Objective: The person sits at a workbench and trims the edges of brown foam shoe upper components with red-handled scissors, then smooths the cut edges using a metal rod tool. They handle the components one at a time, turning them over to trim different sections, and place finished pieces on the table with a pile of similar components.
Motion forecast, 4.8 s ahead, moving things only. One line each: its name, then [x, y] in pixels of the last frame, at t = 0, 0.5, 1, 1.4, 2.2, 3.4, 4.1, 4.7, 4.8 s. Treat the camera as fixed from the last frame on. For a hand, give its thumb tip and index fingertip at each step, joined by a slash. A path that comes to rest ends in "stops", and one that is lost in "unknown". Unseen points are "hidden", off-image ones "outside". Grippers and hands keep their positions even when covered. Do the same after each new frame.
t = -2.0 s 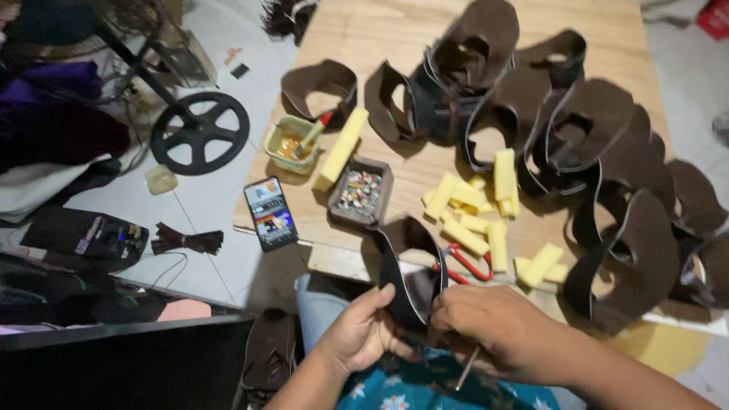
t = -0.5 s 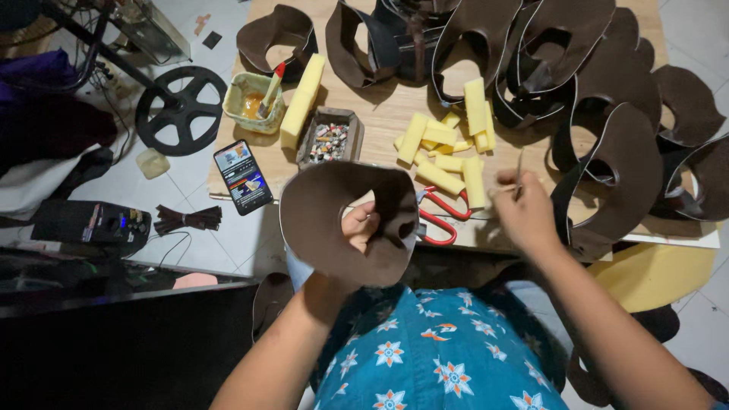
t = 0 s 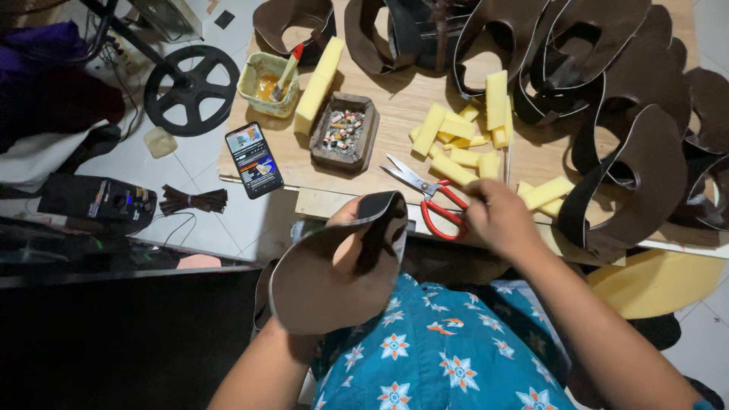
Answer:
brown and black shoe upper: [336, 268] [354, 236] [339, 209] [356, 201] [357, 203] [349, 205] [330, 234] [379, 258] [371, 259]
red-handled scissors: [431, 191] [433, 192] [457, 236] [456, 279] [449, 277] [439, 268] [435, 183] [443, 183] [443, 183]
left hand: [383, 244]/[382, 222] [398, 227]/[401, 209] [370, 201]/[377, 196] [373, 192]/[380, 188] [386, 202]/[399, 195] [379, 198]/[392, 188] [385, 219]/[391, 204] [436, 250]/[433, 232] [429, 258]/[420, 239]
right hand: [477, 202]/[477, 184] [450, 229]/[461, 201] [476, 277]/[466, 252] [475, 307]/[471, 296] [470, 302]/[466, 293] [466, 292]/[468, 289] [459, 203]/[464, 186] [427, 240]/[422, 226] [425, 239]/[428, 231]

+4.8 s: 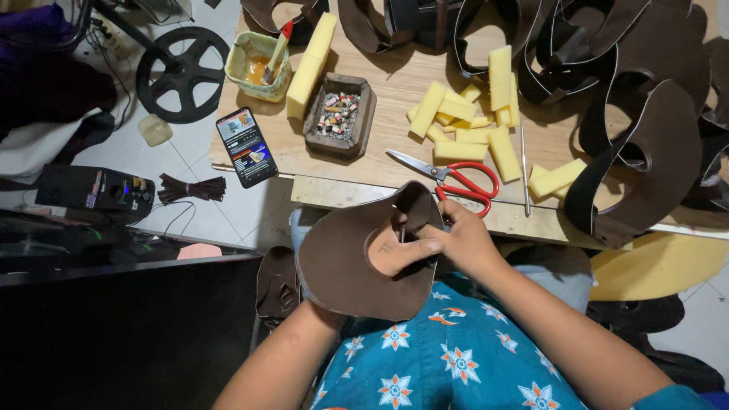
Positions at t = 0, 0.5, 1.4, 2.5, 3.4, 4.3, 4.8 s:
brown and black shoe upper: [370, 253] [385, 233] [360, 211] [365, 212] [361, 206] [364, 216] [365, 221]
yellow foam strip: [427, 109] [427, 109] [427, 109] [425, 163] [426, 186] [419, 189] [420, 191]
left hand: [429, 252]/[419, 232] [338, 205]/[349, 206] [405, 193]/[395, 185] [416, 196]/[409, 183] [414, 181]/[408, 169] [430, 208]/[408, 188] [420, 211]/[414, 201]
right hand: [424, 230]/[428, 221] [454, 213]/[460, 209] [463, 158]/[468, 144] [426, 173]/[441, 171] [425, 180]/[439, 179] [425, 195]/[431, 181] [428, 210]/[437, 188]

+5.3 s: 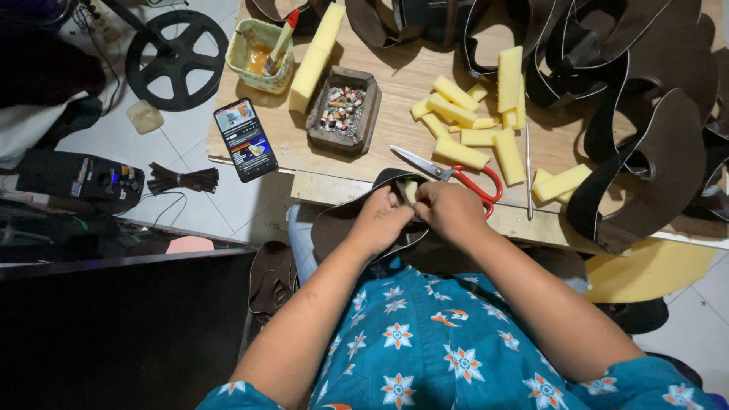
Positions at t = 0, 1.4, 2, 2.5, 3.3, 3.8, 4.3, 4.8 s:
brown and black shoe upper: [364, 222] [362, 230] [366, 231] [364, 229] [419, 218] [418, 296] [401, 305] [462, 259]
left hand: [414, 209]/[416, 193] [398, 208]/[404, 210] [399, 215]/[405, 210] [404, 220]/[405, 215] [331, 156]/[327, 132] [408, 230]/[417, 212] [415, 244]/[415, 236] [440, 247]/[438, 231]
right hand: [416, 208]/[421, 200] [408, 199]/[416, 193] [414, 200]/[408, 194] [413, 212]/[424, 197] [442, 178]/[442, 162] [436, 246]/[429, 218] [429, 247]/[434, 242] [445, 242]/[434, 221]

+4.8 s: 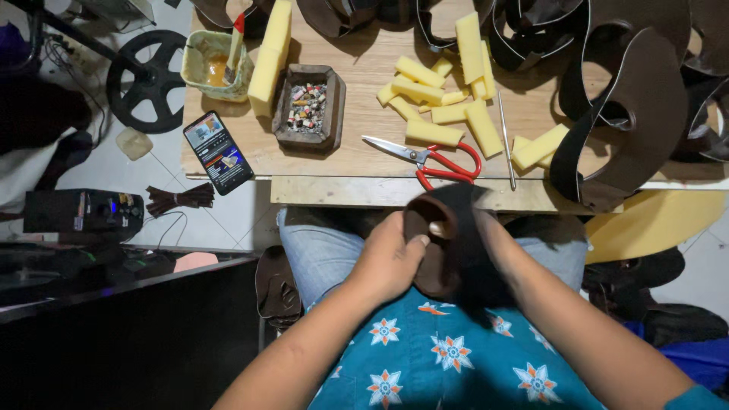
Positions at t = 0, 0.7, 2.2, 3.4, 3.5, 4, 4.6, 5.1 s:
brown and black shoe upper: [453, 245] [339, 212] [403, 234] [304, 228] [309, 230] [310, 229] [364, 218] [431, 241]
thin metal rod tool: [506, 139] [506, 139] [496, 201] [419, 282] [408, 274] [413, 262] [440, 225] [437, 210]
left hand: [429, 236]/[425, 220] [393, 219]/[389, 192] [381, 225]/[376, 195] [366, 235]/[384, 210] [366, 237]/[387, 210] [370, 237]/[386, 201] [393, 236]/[386, 199] [418, 232]/[408, 209]
right hand: [434, 230]/[421, 209] [463, 178]/[462, 171] [502, 215]/[511, 199] [458, 266]/[452, 245] [446, 262]/[443, 241] [448, 251]/[446, 237] [466, 216]/[454, 212] [422, 230]/[433, 222]

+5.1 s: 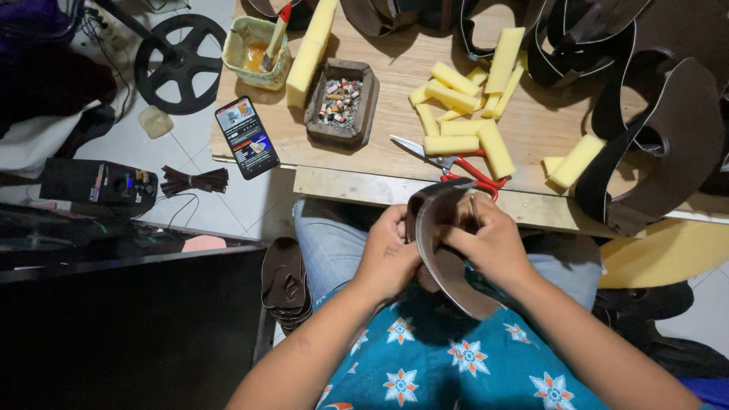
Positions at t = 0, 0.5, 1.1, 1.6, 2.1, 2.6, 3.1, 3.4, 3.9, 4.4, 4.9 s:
brown and black shoe upper: [447, 245] [397, 228] [394, 231] [341, 247] [331, 264] [330, 268] [331, 267] stops
thin metal rod tool: [473, 211] [483, 203] [463, 205] [522, 210] [466, 253] [436, 272] [451, 266] [472, 260] [444, 284] [441, 287] [447, 292]
left hand: [434, 235]/[425, 212] [437, 245]/[451, 216] [440, 250]/[451, 220] [401, 220]/[408, 204] [379, 215]/[387, 201] [380, 224]/[387, 205] [377, 223]/[384, 207] [373, 215]/[376, 202] stops
right hand: [439, 233]/[450, 227] [440, 227]/[460, 212] [443, 224]/[439, 220] [534, 207]/[509, 203] [467, 261]/[456, 250] [434, 292]/[429, 273] [443, 272]/[442, 261] [465, 263]/[461, 253] [436, 297]/[432, 275] [432, 304]/[428, 286] [439, 306]/[435, 287]

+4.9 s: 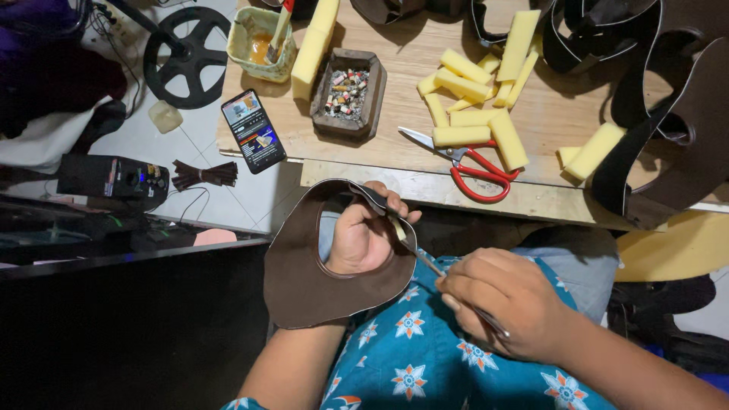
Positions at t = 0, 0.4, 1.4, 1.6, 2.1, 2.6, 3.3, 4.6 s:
brown and black shoe upper: [337, 256] [338, 258] [337, 260] [338, 260] [335, 263] [333, 255] [360, 272] [408, 286]
thin metal rod tool: [456, 288] [459, 285] [459, 281] [456, 275] [462, 283] [483, 238] [506, 208] [497, 206]
left hand: [378, 206]/[383, 194] [381, 207]/[389, 194] [381, 207]/[388, 200] [386, 212]/[391, 202] [379, 206]/[387, 201] [402, 204]/[405, 191] [420, 214]/[433, 233] [427, 218]/[424, 203]
right hand: [447, 303]/[443, 283] [452, 303]/[450, 284] [447, 288]/[446, 272] [446, 288]/[443, 273] [451, 296]/[446, 282] [477, 240]/[461, 241] [517, 195]/[495, 213] [471, 220]/[466, 219]

